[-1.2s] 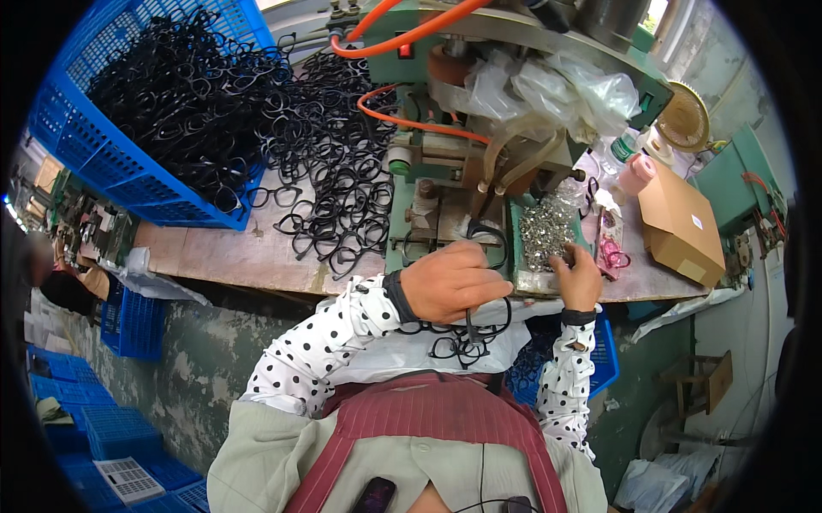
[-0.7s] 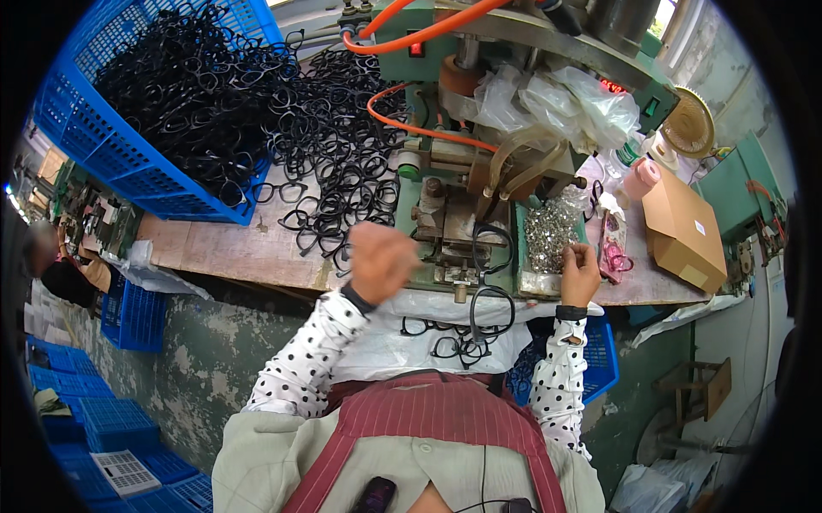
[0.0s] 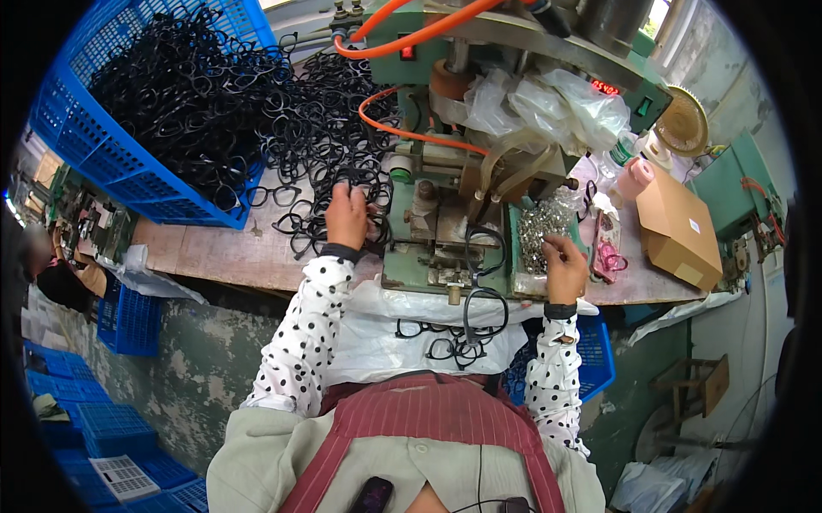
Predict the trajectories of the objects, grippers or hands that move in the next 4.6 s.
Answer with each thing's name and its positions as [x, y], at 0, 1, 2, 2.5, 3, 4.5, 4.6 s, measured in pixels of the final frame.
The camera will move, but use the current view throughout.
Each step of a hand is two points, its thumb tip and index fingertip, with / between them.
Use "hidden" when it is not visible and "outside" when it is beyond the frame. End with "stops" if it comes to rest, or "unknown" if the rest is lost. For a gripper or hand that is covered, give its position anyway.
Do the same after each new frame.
black eyeglass frame: [483, 281] [485, 273] [448, 307] stops
black eyeglass frame: hidden hidden [357, 242] [382, 230] [458, 246] [408, 159] [404, 166]
left hand: [359, 188]/[359, 194] [466, 296]/[498, 288] [364, 254]/[366, 243] [377, 240]/[380, 230] [467, 289]/[491, 275] [398, 173]/[408, 158] [397, 176]/[406, 161]
right hand: [547, 245]/[547, 240] [521, 217]/[542, 196] [558, 244]/[562, 242] [556, 242]/[559, 241] [555, 241]/[554, 236] [481, 215]/[512, 194] [481, 215]/[512, 194]

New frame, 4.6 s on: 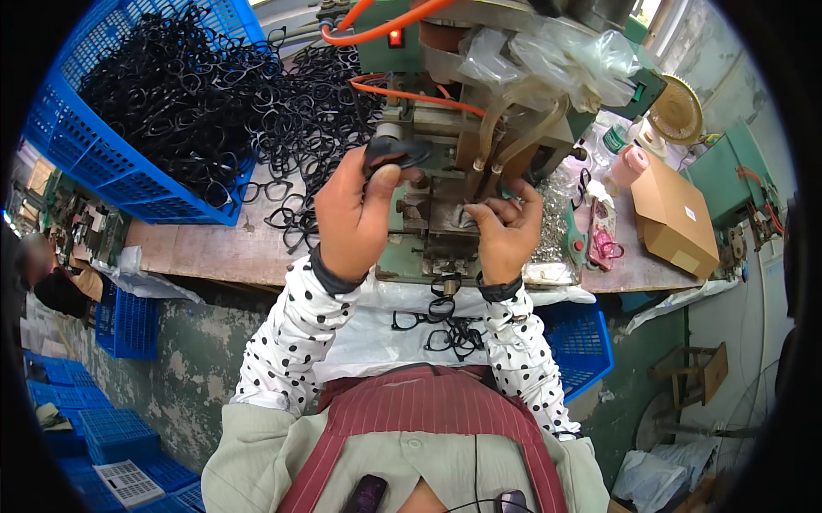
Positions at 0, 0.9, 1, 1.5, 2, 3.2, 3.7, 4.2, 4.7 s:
black eyeglass frame: [396, 154] [440, 233] [454, 236] [476, 221] [451, 273] [453, 277] [435, 276] [415, 279] [413, 285]
left hand: [388, 164]/[398, 149] [439, 228]/[437, 201] [456, 232]/[451, 200] [461, 215]/[458, 208] [456, 252]/[446, 251] [455, 254]/[463, 237] [441, 255]/[437, 250] [439, 266]/[440, 267] [441, 279]/[444, 280]
right hand: [475, 203]/[506, 182] [468, 207]/[498, 177] [477, 209]/[504, 181] [504, 220]/[527, 197] [466, 215]/[479, 199] [468, 254]/[474, 246] [459, 265]/[467, 253] [448, 278]/[457, 264] [451, 287]/[455, 278]

